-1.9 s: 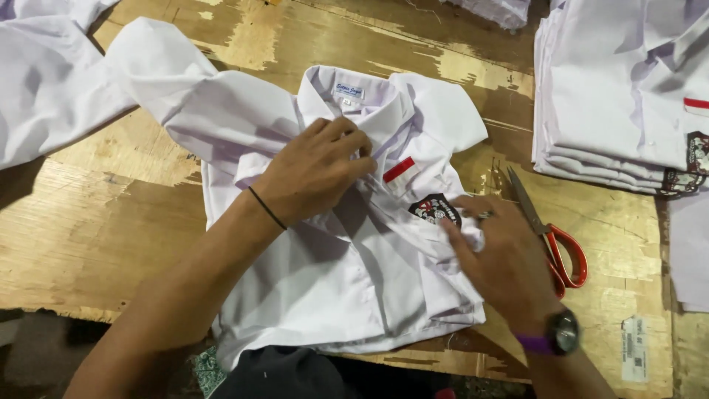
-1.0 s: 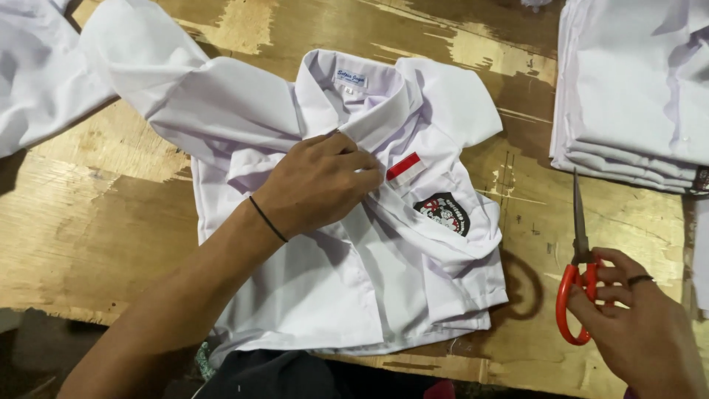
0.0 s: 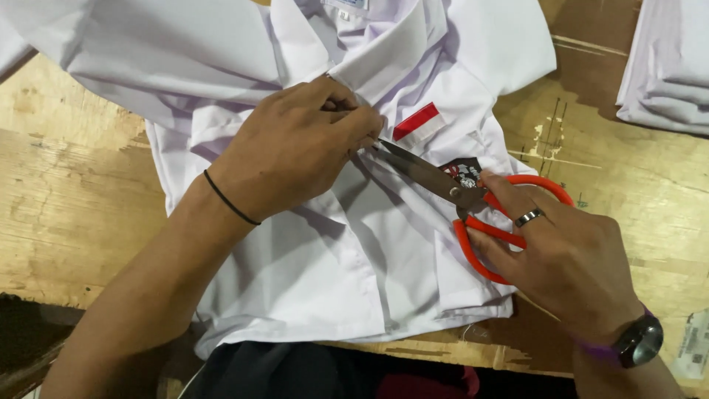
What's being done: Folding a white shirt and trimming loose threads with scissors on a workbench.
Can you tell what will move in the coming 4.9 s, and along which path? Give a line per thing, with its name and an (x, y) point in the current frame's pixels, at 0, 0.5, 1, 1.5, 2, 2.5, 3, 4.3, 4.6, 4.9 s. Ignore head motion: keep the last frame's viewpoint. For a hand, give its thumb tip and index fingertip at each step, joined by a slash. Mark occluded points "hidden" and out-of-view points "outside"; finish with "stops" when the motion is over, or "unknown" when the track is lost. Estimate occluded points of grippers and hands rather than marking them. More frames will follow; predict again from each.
left hand: (348, 127)/(365, 129) (348, 129)/(359, 139) (363, 155)/(373, 129) (362, 152)/(370, 136) (359, 143)/(372, 137) (362, 137)/(368, 132) (364, 136)/(368, 130) (370, 153)/(381, 136) (368, 146)/(376, 140) (363, 141)/(370, 141)
right hand: (475, 226)/(491, 176) (473, 227)/(489, 176) (470, 225)/(484, 177) (473, 228)/(482, 180) (469, 226)/(483, 180) (469, 224)/(484, 178) (461, 223)/(481, 176) (466, 231)/(480, 181) stops

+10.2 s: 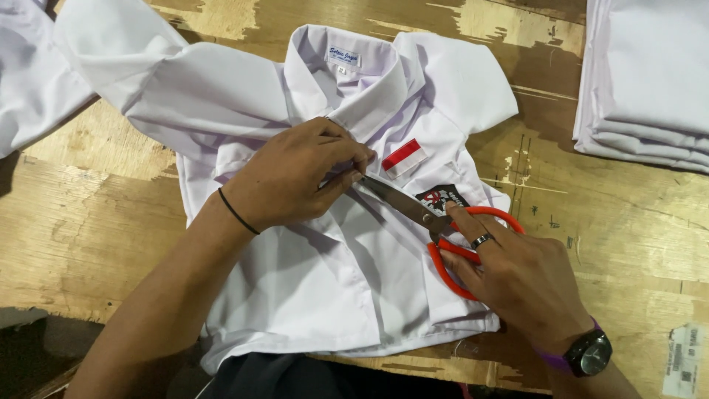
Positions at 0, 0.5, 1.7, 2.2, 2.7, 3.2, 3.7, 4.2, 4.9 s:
red-handled scissors: (433, 222) (434, 224) (423, 218) (422, 216) (417, 213) (429, 222) (564, 171) (567, 172) (490, 219)
left hand: (354, 176)/(366, 164) (352, 171)/(359, 170) (354, 169)/(354, 169) (355, 170)/(363, 165) (354, 172)/(360, 170) (294, 124)/(317, 124) outside/(35, 233) (95, 396)/(122, 320) (335, 172)/(348, 157)
right hand: (445, 250)/(453, 204) (447, 253)/(456, 208) (430, 245)/(439, 198) (430, 242)/(437, 196) (426, 242)/(433, 194) (438, 254)/(451, 208) (547, 196)/(586, 158) (556, 197)/(593, 160) (495, 243)/(512, 202)

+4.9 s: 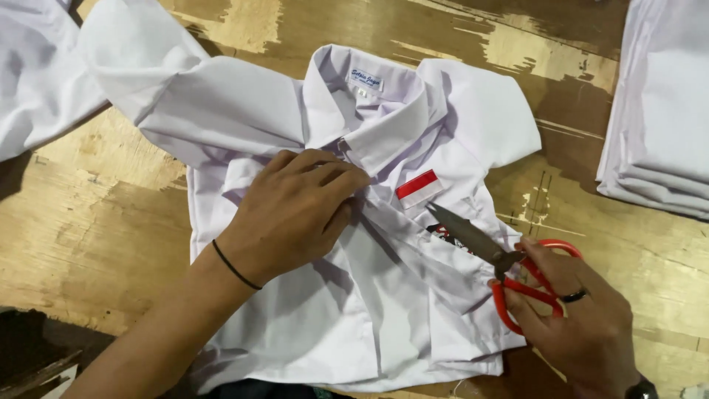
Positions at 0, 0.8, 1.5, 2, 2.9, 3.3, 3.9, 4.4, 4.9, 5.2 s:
red-handled scissors: (502, 259) (458, 262) (441, 260) (434, 261) (432, 265) (427, 263) (425, 262) (422, 264) (421, 269) (417, 267)
left hand: (345, 201)/(360, 187) (357, 197)/(359, 194) (354, 203)/(362, 189) (354, 206)/(362, 197) (357, 206)/(365, 190) (359, 206)/(366, 193) (359, 205)/(364, 195) (360, 206)/(365, 194) (362, 207)/(364, 201) (358, 206)/(363, 200)
right hand: (504, 284)/(527, 246) (471, 289)/(484, 245) (447, 279)/(461, 240) (437, 277)/(452, 229) (431, 275)/(443, 228) (426, 275)/(439, 225) (424, 275)/(435, 226) (416, 274)/(432, 222) stops

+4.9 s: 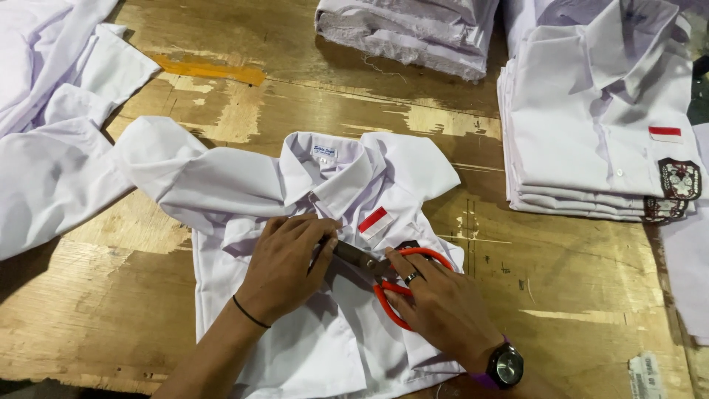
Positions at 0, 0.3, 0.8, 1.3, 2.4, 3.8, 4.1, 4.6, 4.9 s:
white shirt with flag patch and badge: (323, 257) (323, 255) (317, 259) (328, 264) (325, 268) (285, 272) (283, 263) (293, 260) (304, 258)
red-handled scissors: (376, 267) (379, 267) (394, 265) (403, 265) (482, 229) (496, 230) stops
left hand: (333, 240)/(335, 236) (329, 238)/(333, 235) (324, 237)/(327, 232) (327, 235)/(325, 234) (219, 275)/(225, 291) (228, 250)/(224, 243) (235, 248)/(239, 237) stops
right hand: (384, 291)/(387, 249) (387, 291)/(391, 248) (406, 291)/(404, 249) (415, 291)/(408, 249) (485, 256)/(502, 225) (269, 256)/(254, 218) (236, 246)/(229, 229) (252, 241)/(245, 228) (253, 244)/(245, 232)

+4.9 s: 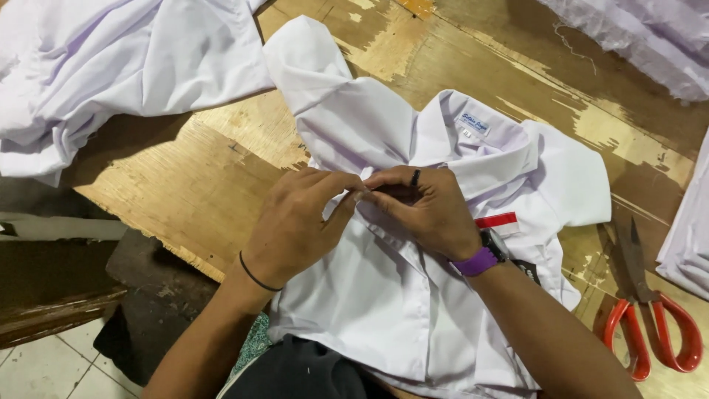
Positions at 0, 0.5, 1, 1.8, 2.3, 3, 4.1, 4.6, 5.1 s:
white shirt with flag patch and badge: (423, 237) (426, 234) (425, 234) (447, 246) (436, 228) (449, 158) stops
left hand: (354, 193)/(364, 183) (357, 191)/(357, 193) (287, 190)/(298, 189) (380, 217)/(378, 216) (413, 271)/(427, 222) (475, 295)/(510, 249) (503, 212)/(505, 227) (438, 273)/(486, 261) (372, 299)/(363, 271)
right hand: (366, 196)/(364, 182) (369, 199)/(366, 188) (454, 176)/(453, 159) (648, 305)/(662, 291) (529, 307)/(550, 271) (508, 340)/(538, 320) (558, 262)/(601, 213) (630, 289)/(617, 275) outside/(702, 297)

